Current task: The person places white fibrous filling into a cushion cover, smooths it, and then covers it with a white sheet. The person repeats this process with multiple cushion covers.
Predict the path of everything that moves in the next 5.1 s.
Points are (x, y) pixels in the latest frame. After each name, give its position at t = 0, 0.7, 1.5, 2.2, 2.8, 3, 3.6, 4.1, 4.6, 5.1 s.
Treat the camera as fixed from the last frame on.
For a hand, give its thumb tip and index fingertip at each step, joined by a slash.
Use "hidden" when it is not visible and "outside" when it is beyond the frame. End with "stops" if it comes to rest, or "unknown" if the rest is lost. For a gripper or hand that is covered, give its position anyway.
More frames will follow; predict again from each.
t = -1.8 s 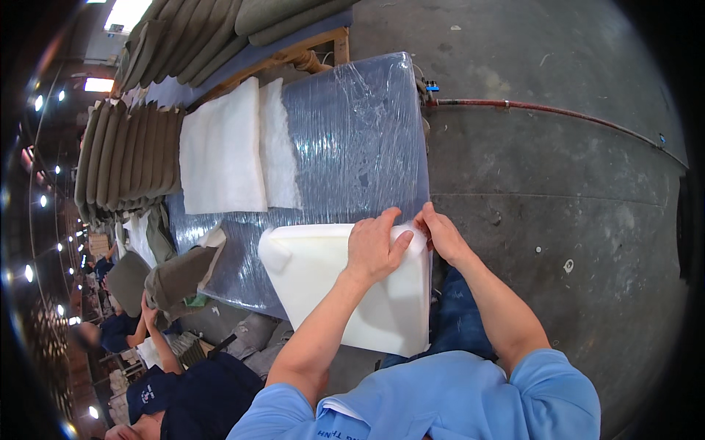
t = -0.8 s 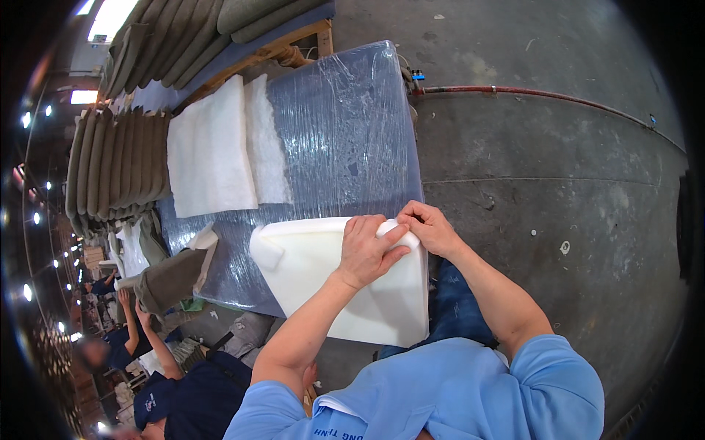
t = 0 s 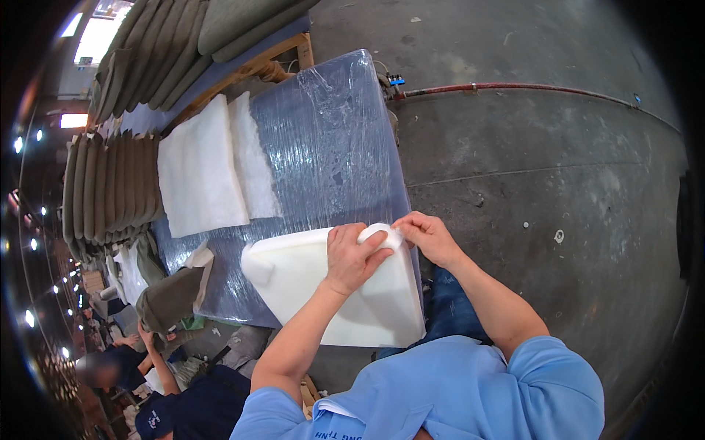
small tuft of white fibre filling: (399, 230) (401, 227) (426, 195) (389, 187) (390, 188) hidden hidden hidden hidden hidden
left hand: (390, 252)/(383, 237) (390, 246)/(384, 231) (395, 221)/(385, 190) (405, 251)/(384, 225) (405, 257)/(385, 229) (404, 256)/(385, 229) (402, 243)/(386, 215) (393, 254)/(375, 227) (363, 255)/(355, 244) (374, 238)/(368, 238)
right hand: (401, 227)/(396, 227) (407, 222)/(403, 224) (427, 193)/(422, 193) (394, 172)/(387, 171) (397, 185)/(390, 182) (392, 192)/(384, 191) (398, 186)/(389, 183) (416, 180)/(406, 171) (390, 218)/(385, 222) (380, 219)/(374, 219)

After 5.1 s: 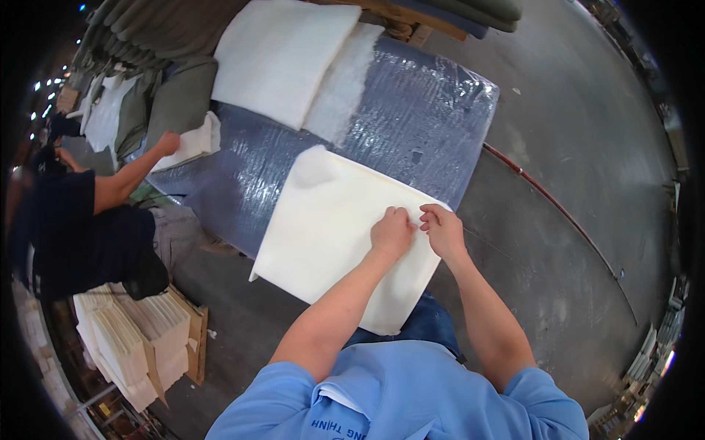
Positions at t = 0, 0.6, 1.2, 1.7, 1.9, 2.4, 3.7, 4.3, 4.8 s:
small tuft of white fibre filling: hidden hidden (381, 243) hidden hidden hidden hidden (338, 368) (252, 392)
left hand: (411, 225)/(405, 222) (348, 225)/(346, 220) (387, 247)/(386, 230) (327, 224)/(322, 208) (313, 165)/(309, 148) (326, 149)/(326, 151) (408, 308)/(420, 300) (335, 363)/(339, 346) (250, 394)/(251, 378)
right hand: (430, 214)/(422, 210) (422, 223)/(416, 214) (393, 254)/(382, 239) (376, 233)/(373, 231) (357, 217)/(358, 218) (424, 224)/(427, 224) (428, 319)/(420, 299) (344, 381)/(327, 373) (251, 397)/(249, 393)

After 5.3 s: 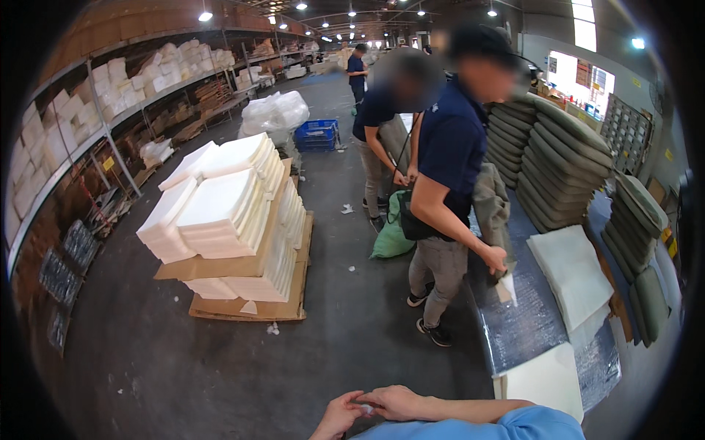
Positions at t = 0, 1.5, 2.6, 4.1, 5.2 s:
small tuft of white fibre filling: (367, 409) (409, 214) hidden hidden hidden
olive green cushion cover: hidden hidden (447, 158) (464, 160) (450, 126)
left hand: (367, 408)/(362, 393) (299, 248)/(299, 257) (276, 265)/(280, 273) (420, 107)/(431, 113) (345, 194)/(344, 199)
right hand: (372, 411)/(361, 403) (409, 213)/(411, 212) (358, 249)/(358, 253) (480, 186)/(487, 188) (459, 91)/(460, 91)

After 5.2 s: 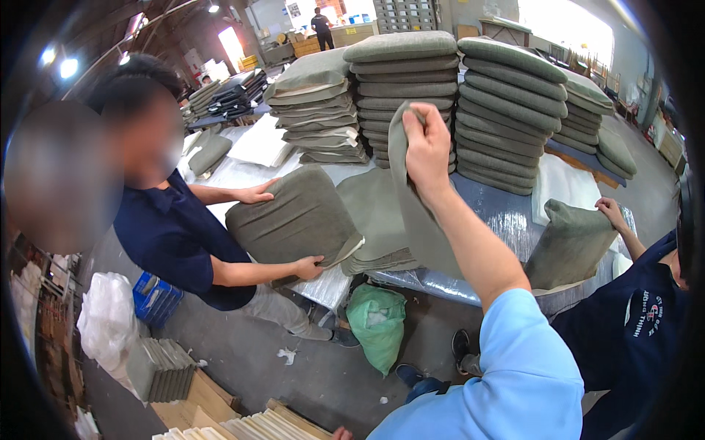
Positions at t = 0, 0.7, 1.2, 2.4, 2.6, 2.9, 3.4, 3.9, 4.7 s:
olive green cushion cover: (416, 203) (338, 438) outside hidden hidden hidden (659, 217) (629, 227) (629, 227)
white batting sheet: (564, 185) (564, 185) (564, 185) (564, 185) (564, 185) (564, 185) (564, 185) (564, 185) (568, 204)
left hand: (350, 423)/(345, 420) (348, 434)/(342, 424) outside unknown
right hand: (405, 113)/(406, 110) outside/(351, 439) outside unknown

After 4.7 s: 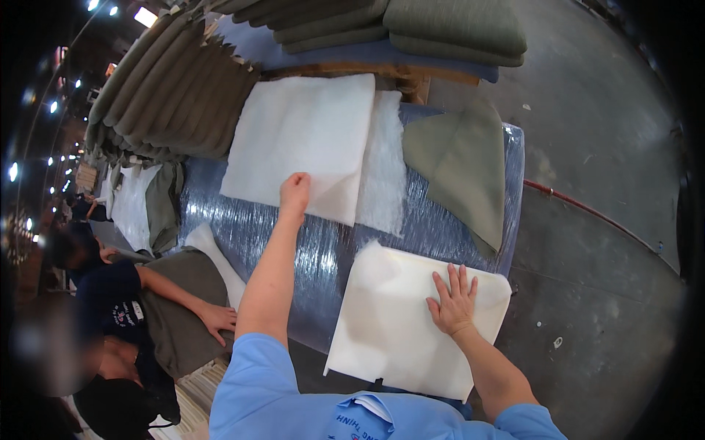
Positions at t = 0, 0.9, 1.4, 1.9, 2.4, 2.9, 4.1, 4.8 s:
white batting sheet: (300, 145) outside (474, 392) (473, 404) (461, 405) outside outside (420, 320)
left hand: (307, 173)/(312, 176) outside (572, 424)/(579, 419) (543, 418)/(543, 412) outside/(469, 427) outside outside (303, 266)/(303, 253)
right hand: (430, 301)/(436, 274) (428, 298)/(434, 271) (483, 343)/(476, 322) (541, 365)/(522, 360) (508, 383)/(498, 368) outside outside (566, 260)/(569, 228)

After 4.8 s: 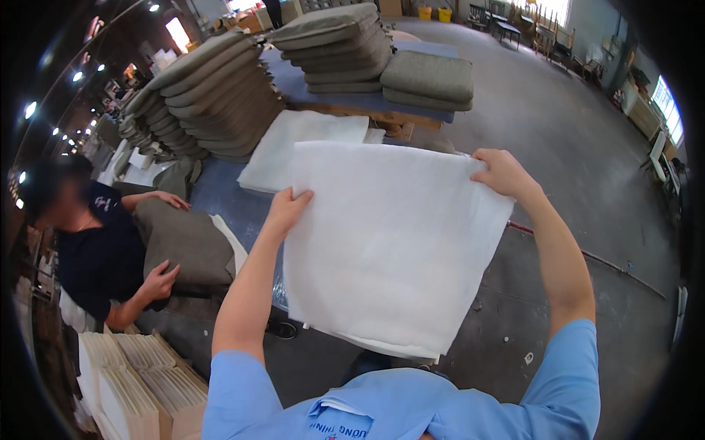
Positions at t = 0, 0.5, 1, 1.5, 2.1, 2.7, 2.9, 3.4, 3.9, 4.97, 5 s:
white batting sheet: (388, 244) (389, 261) (391, 255) (402, 246) (385, 275) (383, 275) (386, 274) (390, 276) (390, 267) (393, 277) (392, 276)
left hand: (311, 193)/(310, 192) (325, 245)/(315, 243) (326, 261)/(324, 264) (317, 224)/(321, 223) (309, 288)/(310, 287) (302, 292)/(302, 291) (302, 270)/(303, 272) (339, 210)/(339, 218) (338, 206)/(338, 209) (312, 284)/(313, 286) (312, 286)/(312, 287)
right hand: (476, 176)/(475, 161) (473, 241)/(486, 230) (451, 307)/(456, 311) (510, 279)/(509, 279) (451, 330)/(453, 335) (438, 342)/(444, 340) (462, 320)/(462, 322) (468, 237)/(465, 245) (470, 240)/(469, 243) (445, 323)/(447, 326) (446, 326)/(448, 328)

